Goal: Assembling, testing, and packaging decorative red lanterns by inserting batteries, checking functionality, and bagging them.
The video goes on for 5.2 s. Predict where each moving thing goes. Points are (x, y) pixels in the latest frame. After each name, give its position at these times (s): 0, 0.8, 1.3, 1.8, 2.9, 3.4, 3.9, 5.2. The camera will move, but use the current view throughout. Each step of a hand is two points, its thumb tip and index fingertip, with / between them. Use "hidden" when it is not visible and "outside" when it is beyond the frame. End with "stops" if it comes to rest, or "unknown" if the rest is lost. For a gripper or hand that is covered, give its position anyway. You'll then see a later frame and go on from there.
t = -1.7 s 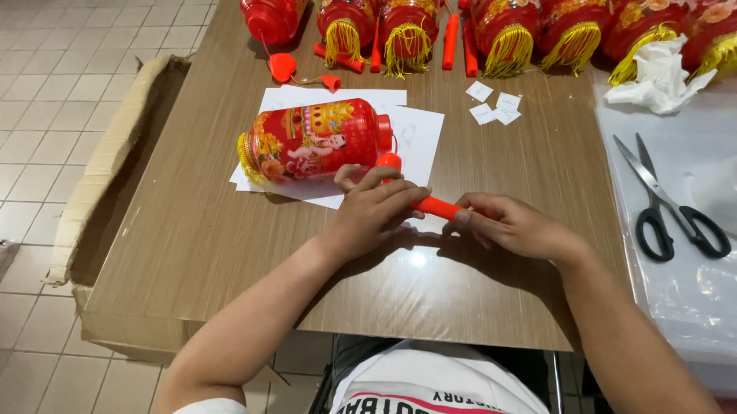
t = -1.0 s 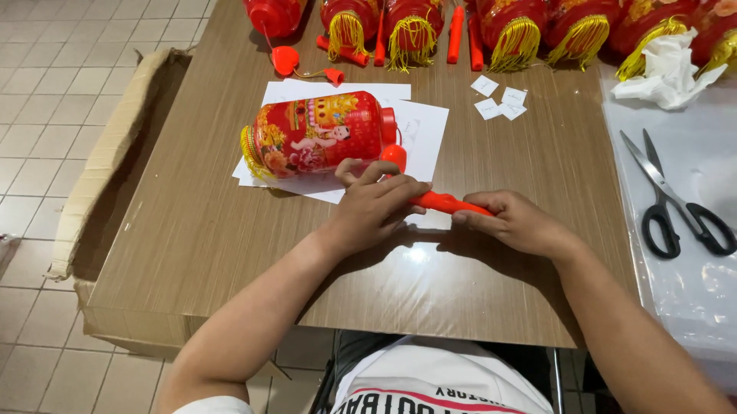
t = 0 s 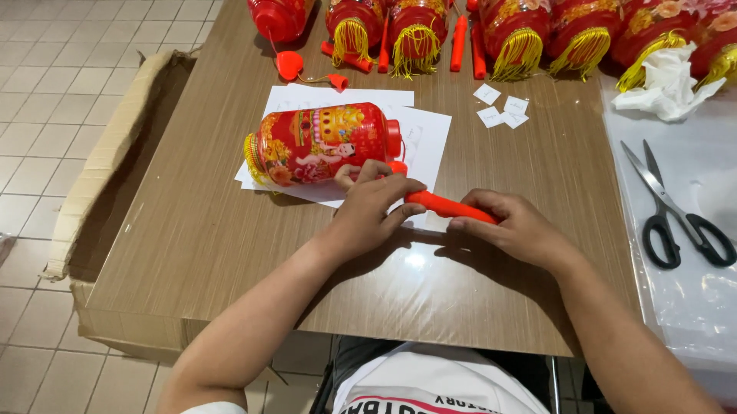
red tube lantern handle: (458, 210) (457, 205) (483, 179) (465, 185) (481, 171) (470, 198) stops
blue and white AA battery: hidden hidden (449, 174) (412, 215) (404, 203) (426, 226) (454, 195) (568, 140)
blue and white AA battery: hidden hidden hidden hidden (401, 219) (413, 245) (412, 239) (404, 226)
left hand: (424, 209)/(426, 190) (425, 203)/(418, 194) (435, 242)/(431, 212) (388, 160)/(447, 192) (403, 166)/(446, 197) (437, 243)/(442, 207) (440, 229)/(438, 203) (405, 166)/(424, 196)
right hand: (455, 224)/(454, 216) (454, 219)/(460, 202) (482, 195)/(485, 172) (466, 189)/(453, 182) (480, 187)/(485, 163) (436, 229)/(432, 206) (455, 211)/(446, 194) (538, 158)/(606, 121)

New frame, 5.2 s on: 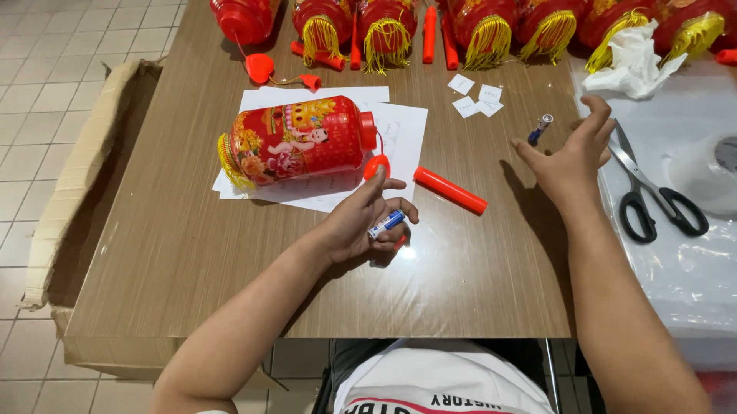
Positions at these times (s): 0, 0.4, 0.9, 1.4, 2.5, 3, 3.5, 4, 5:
red tube lantern handle: (450, 191) (450, 191) (450, 191) (450, 191) (450, 191) (449, 192) (438, 194) (437, 199) (432, 195)
blue and white AA battery: (387, 224) (390, 240) (523, 105) (579, 110) (552, 129) stops
left hand: (383, 163)/(406, 192) (384, 176)/(403, 194) (367, 159)/(395, 179) (406, 220)/(412, 212) (410, 236)/(412, 226) (402, 213)/(400, 190) stops
right hand: (516, 145)/(578, 105) (401, 249)/(391, 230) (532, 120)/(515, 117) (566, 116)/(576, 114) (559, 121)/(577, 111) (449, 202)/(445, 181) (442, 206)/(435, 184) (443, 209)/(434, 195) (445, 193)/(453, 193)

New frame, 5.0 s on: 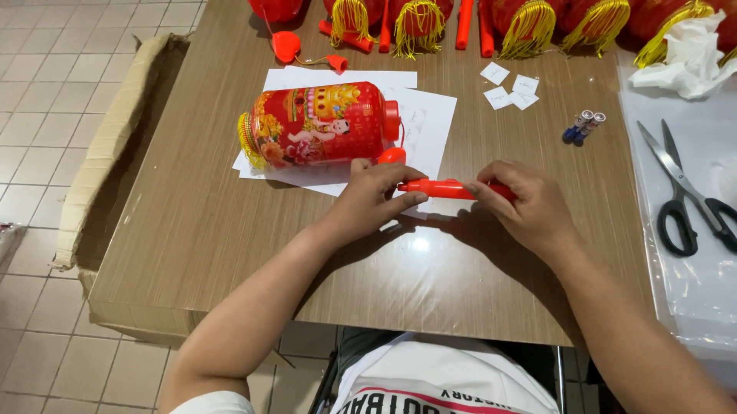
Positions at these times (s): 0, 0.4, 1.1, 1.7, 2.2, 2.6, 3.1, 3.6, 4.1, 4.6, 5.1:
red lantern with yellow tassel: (319, 125) (322, 129) (318, 119) (317, 127) (317, 127) (317, 127) (328, 146) (368, 151) (431, 190) (419, 189) (409, 194)
red tube lantern handle: (458, 190) (459, 193) (465, 194) (473, 207) (475, 206) (467, 202) (544, 151) (539, 141) (496, 194) (530, 160) (530, 160)
crumpled white tissue: (690, 61) (690, 61) (690, 61) (690, 61) (690, 61) (690, 61) (690, 61) (690, 61) (690, 61) (690, 61) (656, 65)
left hand: (424, 201)/(422, 182) (431, 201)/(429, 186) (436, 207)/(437, 183) (441, 213)/(447, 194) (446, 216)/(447, 193) (442, 211)/(441, 188) (374, 204)/(354, 97) (381, 192)/(343, 105) (424, 140)/(439, 179) (400, 149)/(376, 145) (376, 145)/(356, 135)
right hand: (466, 186)/(475, 187) (479, 165)/(482, 194) (483, 162)/(492, 202) (470, 182)/(484, 218) (472, 185)/(485, 215) (471, 171)/(481, 207) (569, 122)/(536, 162) (520, 144)/(519, 144) (471, 187)/(493, 199) (608, 76)/(623, 90) (657, 78)/(676, 58)

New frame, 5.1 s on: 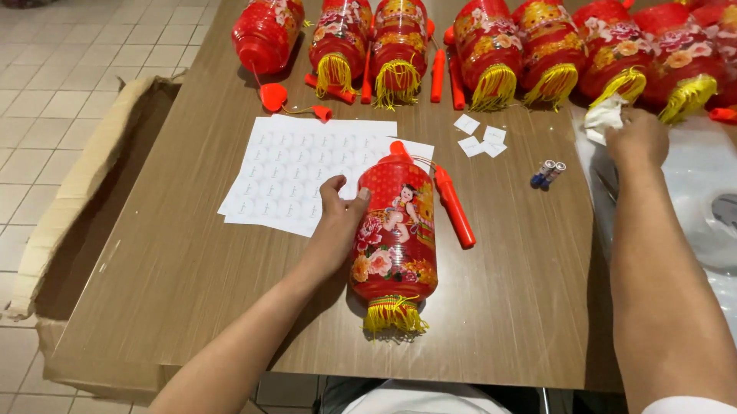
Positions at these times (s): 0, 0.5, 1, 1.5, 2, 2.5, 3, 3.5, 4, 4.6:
red lantern with yellow tassel: (395, 235) (398, 227) (394, 221) (406, 214) (444, 207) (441, 215) (459, 209) (464, 229) (472, 256) (449, 236)
crumpled white tissue: (606, 117) (417, 204) (387, 206) (450, 179) hidden hidden hidden hidden hidden (484, 198)
left hand: (364, 190)/(343, 179) (417, 272)/(374, 181) (416, 276)/(410, 190) (428, 265)/(376, 180) (414, 271)/(398, 178) (412, 243)/(402, 178) (447, 271)/(418, 177) (456, 279)/(423, 185) (479, 310)/(434, 194) (451, 295)/(421, 195)
right hand: (608, 128)/(622, 112) (436, 227)/(417, 197) (402, 255)/(376, 213) (451, 204)/(411, 203) (505, 170)/(440, 182) (480, 193)/(438, 234) (512, 206)/(452, 199) (524, 215)/(468, 197) (555, 209)/(486, 193) (477, 262)/(468, 223)

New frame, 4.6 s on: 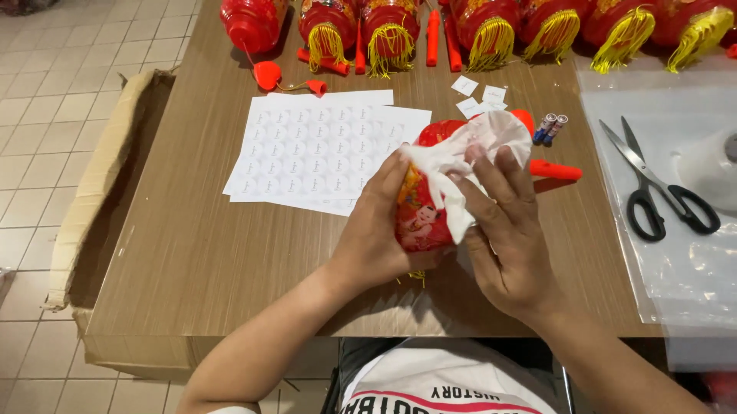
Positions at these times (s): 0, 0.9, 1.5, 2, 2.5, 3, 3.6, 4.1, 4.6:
red lantern with yellow tassel: (438, 195) (468, 192) (451, 187) (478, 207) (486, 253) (479, 252) (437, 187) (455, 207) (445, 206)
crumpled white tissue: (472, 155) (607, 134) (522, 167) (521, 124) (451, 184) (415, 167) (509, 100) (426, 114) (552, 50)
left hand: (447, 256)/(407, 156) (445, 259)/(424, 175) (442, 250)/(414, 162) (458, 266)/(436, 192) (460, 297)/(465, 245) (448, 274)/(471, 277) (434, 241)/(391, 155) (435, 289)/(394, 168) (435, 278)/(373, 195)
right hand: (468, 220)/(454, 180) (587, 181)/(602, 153) (512, 190)/(532, 174) (541, 160)/(516, 149) (483, 198)/(511, 227) (444, 172)/(423, 178) (465, 159)/(458, 136) (562, 112)/(447, 127) (579, 69)/(571, 42)

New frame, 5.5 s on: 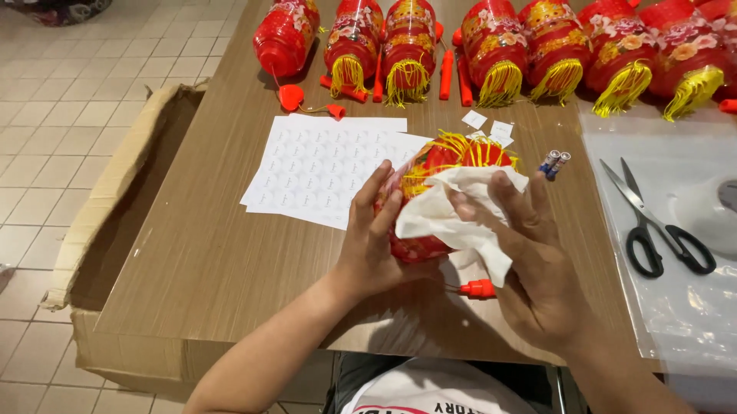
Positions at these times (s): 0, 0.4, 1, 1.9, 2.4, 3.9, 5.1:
red lantern with yellow tassel: (440, 195) (372, 158) (326, 154) (317, 152) (333, 155) (369, 152) (334, 145)
red tube lantern handle: (484, 289) (484, 289) (484, 289) (484, 289) (484, 289) (484, 289) (454, 196)
crumpled white tissue: (458, 213) (579, 188) (415, 238) (407, 235) (451, 218) (513, 181) (478, 214)
left hand: (445, 268)/(398, 196) (405, 217)/(315, 163) (345, 137)/(284, 160) (359, 160)/(341, 140) (407, 224)/(407, 187) (424, 239)/(421, 209) (353, 164)/(332, 162)
right hand: (502, 264)/(468, 207) (606, 192)/(645, 164) (428, 274)/(420, 247) (414, 249)/(400, 209) (437, 219)/(435, 211) (546, 144)/(518, 178) (497, 170)/(489, 211)

